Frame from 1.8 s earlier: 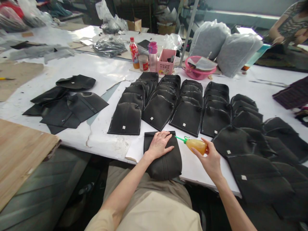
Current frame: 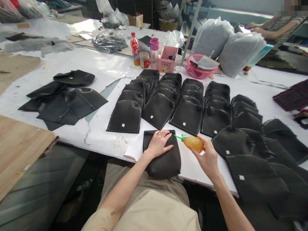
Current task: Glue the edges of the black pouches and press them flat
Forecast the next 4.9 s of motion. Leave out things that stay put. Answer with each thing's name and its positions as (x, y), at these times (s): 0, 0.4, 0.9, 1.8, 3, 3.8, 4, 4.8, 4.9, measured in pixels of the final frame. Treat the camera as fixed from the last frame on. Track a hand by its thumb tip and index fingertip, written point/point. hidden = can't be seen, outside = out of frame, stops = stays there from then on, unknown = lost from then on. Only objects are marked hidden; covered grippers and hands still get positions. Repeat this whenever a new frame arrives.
glue bottle with green nozzle: (193, 144) (194, 145) (193, 144) (194, 145) (199, 155) (203, 165) (204, 169) (206, 176) (206, 178)
right hand: (191, 145)/(196, 136) (191, 146)/(196, 137) (191, 145)/(196, 136) (191, 146)/(197, 138) (196, 156)/(202, 146) (200, 166)/(206, 156) (202, 170)/(207, 159) (204, 179)/(209, 167) (204, 180)/(209, 169)

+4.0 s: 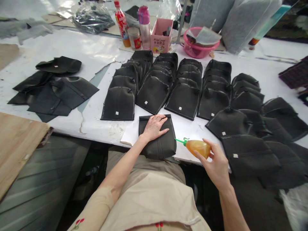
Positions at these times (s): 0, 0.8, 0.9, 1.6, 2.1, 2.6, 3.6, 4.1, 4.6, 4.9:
glue bottle with green nozzle: (198, 149) (200, 156) (199, 157) (201, 164) (199, 161) (203, 162) (202, 158) (202, 160) (197, 162) (194, 163)
black pouch with white sticker: (157, 137) (157, 135) (157, 134) (157, 135) (157, 134) (157, 134) (160, 131) stops
left hand: (168, 129)/(168, 119) (172, 152)/(174, 143) (170, 153)/(172, 144) (170, 152)/(172, 143) (169, 151)/(172, 143) (170, 151)/(172, 143) (177, 140)/(176, 133) stops
right hand: (195, 150)/(201, 140) (198, 158)/(203, 148) (198, 159)/(203, 149) (199, 167)/(203, 155) (200, 164)/(203, 153) (203, 165)/(206, 153) (201, 162)/(209, 153) (200, 163)/(208, 154) (197, 165)/(203, 155) (194, 166)/(200, 156)

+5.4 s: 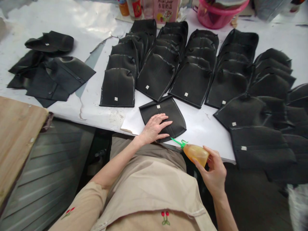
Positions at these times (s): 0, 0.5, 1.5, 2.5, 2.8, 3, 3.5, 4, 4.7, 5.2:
glue bottle with green nozzle: (195, 155) (188, 155) (195, 154) (215, 163) (207, 162) (206, 161) (203, 165) (203, 165) (196, 164) (190, 163)
black pouch with white sticker: (163, 119) (163, 118) (163, 119) (170, 120) stops
left hand: (168, 135)/(171, 123) (168, 134)/(172, 123) (169, 132)/(171, 122) (182, 133)/(179, 118) (182, 133)/(179, 118) (182, 133)/(179, 118) (183, 132)/(180, 118) stops
right hand: (194, 158)/(202, 148) (187, 159)/(194, 149) (196, 156)/(198, 146) (211, 166)/(225, 159) (204, 165)/(218, 158) (202, 164)/(217, 158) (200, 167)/(214, 162) (200, 167)/(215, 163) (192, 167)/(207, 163) (186, 167)/(199, 161)

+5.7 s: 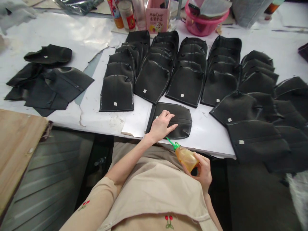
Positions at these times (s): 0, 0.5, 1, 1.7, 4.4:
glue bottle with green nozzle: (186, 158) (180, 155) (174, 151) (168, 148) (217, 131)
black pouch with white sticker: (169, 121) (170, 120) (170, 121) (170, 120) (121, 71)
left hand: (176, 125)/(174, 117) (151, 122)/(150, 119) (150, 122)/(149, 124) (150, 122)/(149, 124) (119, 79)/(113, 66)
right hand: (183, 163)/(194, 153) (178, 161)/(188, 149) (173, 156)/(180, 145) (167, 153)/(173, 142) (223, 128)/(215, 125)

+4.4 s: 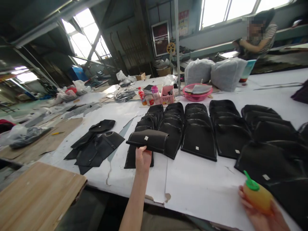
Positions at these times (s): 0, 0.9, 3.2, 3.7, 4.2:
black pouch with white sticker: (148, 139) (168, 148) (170, 150) stops
black leather pouch: hidden hidden (105, 140) (99, 155) outside
left hand: (146, 145)/(143, 136) (169, 159)/(166, 154) (105, 147)/(106, 147) (73, 158)/(77, 154) (190, 190)/(193, 189)

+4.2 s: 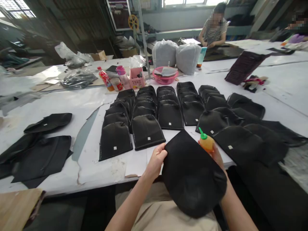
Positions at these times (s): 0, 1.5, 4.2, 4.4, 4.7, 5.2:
black pouch with white sticker: (147, 132) (147, 132) (98, 102) stops
black leather pouch: (193, 175) (191, 164) hidden hidden hidden (190, 163)
left hand: (167, 154)/(170, 153) (203, 191)/(198, 181) (97, 104)/(98, 106) (96, 105)/(97, 107) (100, 108)/(99, 108) (193, 186)/(190, 166)

